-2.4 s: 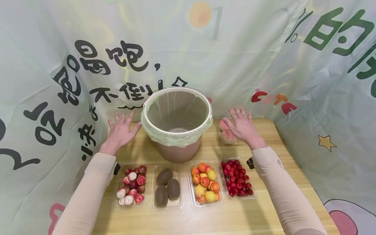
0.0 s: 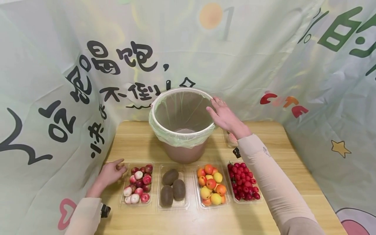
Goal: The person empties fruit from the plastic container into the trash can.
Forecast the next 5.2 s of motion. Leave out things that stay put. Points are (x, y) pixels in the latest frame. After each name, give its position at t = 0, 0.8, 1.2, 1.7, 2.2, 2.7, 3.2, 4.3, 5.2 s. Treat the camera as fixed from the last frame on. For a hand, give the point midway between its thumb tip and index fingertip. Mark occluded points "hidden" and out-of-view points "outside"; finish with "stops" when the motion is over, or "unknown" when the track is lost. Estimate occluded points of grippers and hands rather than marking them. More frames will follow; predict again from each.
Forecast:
clear plastic container: (137, 185) (137, 186) (137, 185) (138, 181) (136, 167) (135, 155) (135, 139) (139, 110) (165, 97)
red and white round fruits: (138, 185) (138, 185) (137, 185) (138, 181) (136, 166) (135, 153) (134, 138) (139, 110) (163, 96)
left hand: (127, 164) (131, 174) (130, 177) (130, 174) (126, 160) (123, 148) (122, 132) (126, 103) (149, 88)

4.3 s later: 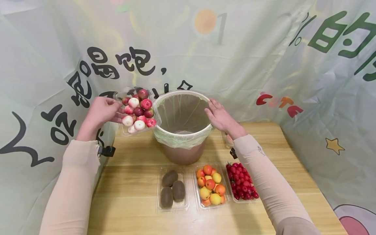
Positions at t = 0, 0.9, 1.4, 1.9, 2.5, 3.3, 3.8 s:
clear plastic container: (138, 112) (163, 100) (169, 100) (171, 99) (171, 98) (169, 97) (169, 95)
red and white round fruits: (138, 112) (161, 98) (169, 100) (171, 99) (170, 100) (169, 97) (169, 96)
left hand: (125, 106) (148, 91) (156, 89) (159, 88) (159, 88) (158, 86) (158, 85)

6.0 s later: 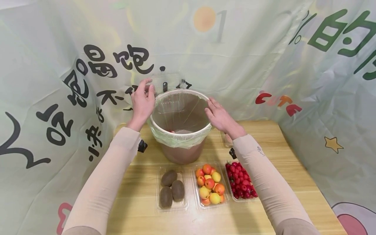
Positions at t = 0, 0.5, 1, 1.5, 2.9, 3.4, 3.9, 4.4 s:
clear plastic container: hidden (161, 90) (156, 87) (146, 92) (131, 123) (133, 145) (135, 158) (136, 165)

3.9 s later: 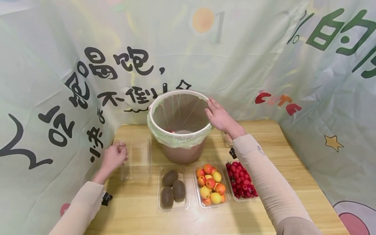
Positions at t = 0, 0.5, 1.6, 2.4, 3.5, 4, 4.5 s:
clear plastic container: (136, 159) (137, 165) (138, 175) (138, 178) stops
left hand: (127, 147) (129, 155) (131, 166) (130, 164) (145, 158) (157, 169) (160, 170)

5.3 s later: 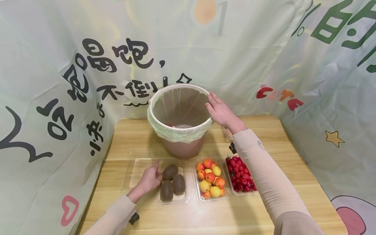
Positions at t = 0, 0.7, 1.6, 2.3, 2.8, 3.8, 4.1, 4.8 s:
clear plastic container: (173, 182) (174, 182) (177, 179) (179, 172) (178, 166) (172, 136) (170, 122) (166, 107)
three brown kiwis: (172, 182) (173, 183) (175, 179) (178, 173) (177, 166) (171, 137) (169, 124) (165, 106)
left hand: (162, 169) (162, 170) (165, 165) (166, 158) (165, 150) (155, 123) (153, 113) (148, 96)

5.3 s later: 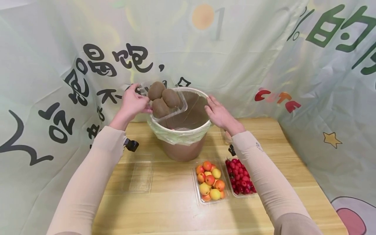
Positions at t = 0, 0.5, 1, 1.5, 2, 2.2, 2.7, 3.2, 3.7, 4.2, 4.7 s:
clear plastic container: (164, 102) (161, 98) (164, 97) (167, 97) (167, 96) (167, 96) (165, 95) (165, 94) (166, 94) (166, 95) (166, 97)
three brown kiwis: (163, 99) (160, 97) (163, 97) (166, 97) (167, 98) (168, 98) (167, 107) hidden hidden hidden hidden

